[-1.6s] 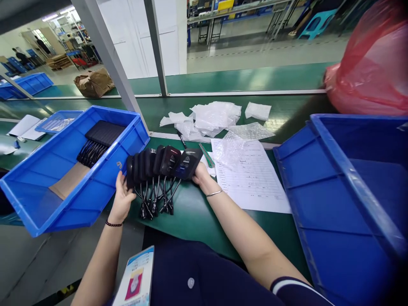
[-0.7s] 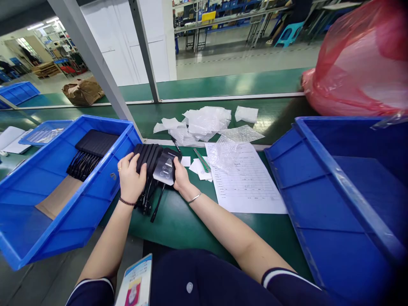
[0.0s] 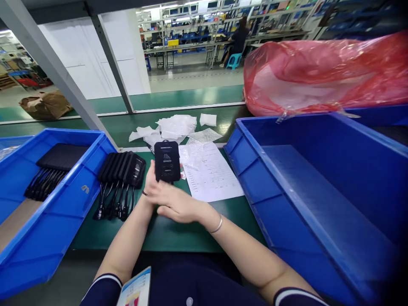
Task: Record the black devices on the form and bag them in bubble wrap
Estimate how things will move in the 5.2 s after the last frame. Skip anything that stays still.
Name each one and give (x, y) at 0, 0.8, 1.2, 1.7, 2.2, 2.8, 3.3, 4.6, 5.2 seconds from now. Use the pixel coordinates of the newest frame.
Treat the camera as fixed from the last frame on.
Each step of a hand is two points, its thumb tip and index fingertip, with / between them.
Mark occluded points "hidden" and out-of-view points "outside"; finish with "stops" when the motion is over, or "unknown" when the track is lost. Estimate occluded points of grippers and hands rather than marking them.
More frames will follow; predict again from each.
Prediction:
black device with two cables: (167, 161) (164, 167) (165, 166) (166, 167) (165, 167) (162, 167) (170, 175) (179, 172) (161, 179)
left hand: (154, 161)/(170, 156) (153, 166)/(171, 163) (153, 167)/(172, 163) (153, 167)/(173, 164) (153, 167)/(172, 164) (151, 166)/(169, 161) (168, 175)/(169, 163) (167, 169)/(167, 160) (154, 166)/(158, 162)
right hand: (158, 213)/(148, 203) (168, 196)/(170, 191) (168, 198)/(169, 191) (168, 199)/(169, 192) (168, 200)/(168, 191) (168, 203)/(170, 194) (167, 200)/(171, 195) (173, 196)/(169, 197) (167, 204)/(168, 181)

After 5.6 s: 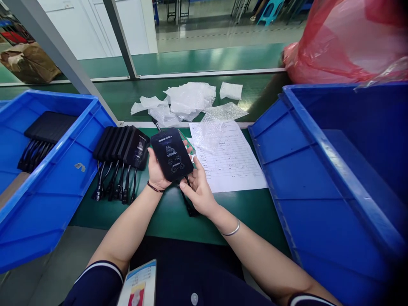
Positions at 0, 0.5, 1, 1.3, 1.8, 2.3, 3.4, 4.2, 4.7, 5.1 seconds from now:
black device with two cables: (171, 155) (173, 156) (171, 155) (160, 153) (163, 154) (170, 158) (172, 158) (181, 165) (181, 165) (190, 166)
green utility knife: (186, 141) (186, 141) (186, 141) (184, 138) (192, 127) (201, 151) (208, 141) (227, 146) (223, 151) (220, 167)
left hand: (151, 145)/(180, 140) (151, 145)/(183, 142) (149, 147)/(179, 142) (141, 147)/(167, 138) (142, 146)/(167, 136) (148, 146)/(179, 138) (151, 145)/(180, 142) (164, 147)/(194, 151) (165, 148)/(193, 150) (184, 156)/(183, 153)
right hand: (181, 183)/(195, 157) (182, 181)/(191, 159) (184, 179)/(190, 159) (189, 145)/(186, 143) (190, 134)/(189, 131) (195, 156)/(192, 145) (204, 148)/(202, 139) (213, 148)/(208, 140) (208, 149)/(203, 147) (211, 144)/(209, 148)

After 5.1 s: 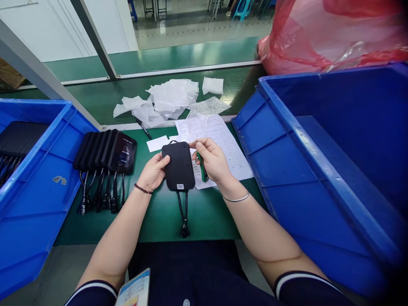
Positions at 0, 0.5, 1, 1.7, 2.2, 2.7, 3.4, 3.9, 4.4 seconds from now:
black device with two cables: (178, 166) (180, 165) (181, 165) (177, 162) (178, 160) (169, 152) (173, 147) stops
green utility knife: (202, 166) (203, 166) (204, 166) (203, 166) (203, 167) (204, 173) (202, 177) (202, 177) hidden
left hand: (171, 156)/(170, 153) (168, 154)/(168, 157) (168, 155)/(168, 157) (164, 152)/(166, 152) (164, 151)/(165, 154) (153, 148)/(157, 148) (168, 158)/(166, 142) (164, 151)/(169, 148) (163, 151)/(167, 144)
right hand: (195, 142)/(194, 146) (194, 142)/(195, 145) (194, 143)/(195, 146) (186, 158)/(189, 143) (193, 160)/(184, 145) (189, 162)/(182, 148) (192, 149)/(187, 143) (191, 147)/(187, 149) (190, 148)/(185, 148)

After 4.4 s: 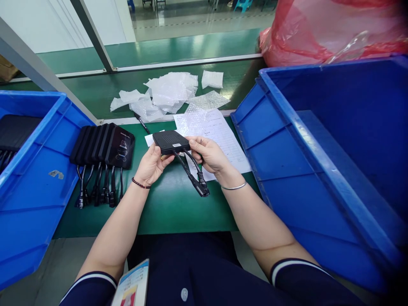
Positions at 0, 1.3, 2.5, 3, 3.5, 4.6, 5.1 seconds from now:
black device with two cables: (171, 142) (166, 133) (176, 159) stops
green utility knife: hidden (197, 165) (212, 142) (210, 143) stops
left hand: (161, 144)/(165, 138) (154, 142)/(154, 130) (155, 144)/(186, 148) stops
right hand: (189, 141)/(183, 142) (183, 153)/(183, 136) (201, 135)/(196, 137) (199, 139)/(192, 139) stops

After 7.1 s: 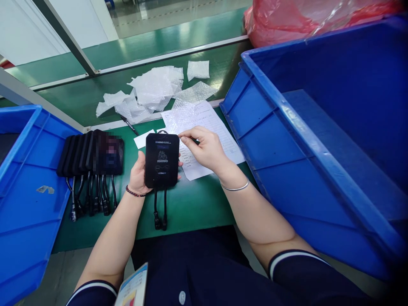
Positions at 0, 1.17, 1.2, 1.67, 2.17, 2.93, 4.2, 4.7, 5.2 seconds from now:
black device with two cables: (162, 160) (163, 160) (163, 160) (164, 159) (156, 155) (115, 149) (86, 182) (98, 176) (135, 141)
green utility knife: (196, 140) hidden hidden hidden hidden hidden hidden hidden (185, 161)
clear protective film: hidden hidden hidden (169, 146) (156, 153) hidden (157, 196) stops
bubble wrap bag: (180, 118) (180, 118) (180, 118) (180, 118) (180, 118) (180, 118) (139, 113) (94, 144) (94, 144)
left hand: (142, 148)/(173, 147) (144, 151)/(170, 149) (144, 152)/(170, 149) (152, 155)/(171, 151) (143, 152)/(158, 147) (90, 150)/(117, 134) (44, 191)/(91, 158) (61, 181)/(100, 154) (118, 154)/(126, 147)
right hand: (184, 138)/(178, 139) (173, 146)/(183, 142) (173, 145)/(182, 142) (177, 143)/(179, 147) (176, 153)/(175, 154) unknown

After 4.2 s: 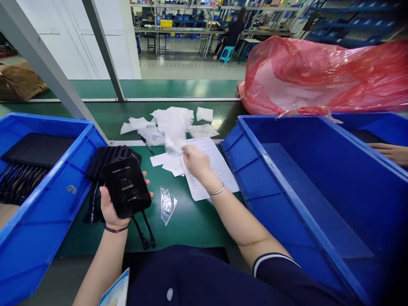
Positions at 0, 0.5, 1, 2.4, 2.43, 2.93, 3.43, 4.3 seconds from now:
black device with two cables: (126, 186) (130, 183) (164, 161) (204, 148) (204, 148) (181, 155) (199, 149) (158, 178)
bubble wrap bag: (175, 143) (154, 161) (154, 161) (160, 181) (162, 178) (166, 223) (140, 204) (104, 175)
left hand: (101, 187)/(130, 168) (106, 182)/(134, 165) (149, 168)/(152, 163) (161, 211)/(156, 184) (160, 207)/(156, 184) (141, 217)/(147, 213) unknown
right hand: (186, 155)/(182, 151) (170, 181)/(170, 170) (170, 190)/(163, 194) (181, 175)/(182, 168) (181, 175)/(182, 168) (183, 189)/(172, 184) (176, 181)/(177, 175) (167, 206)/(171, 208)

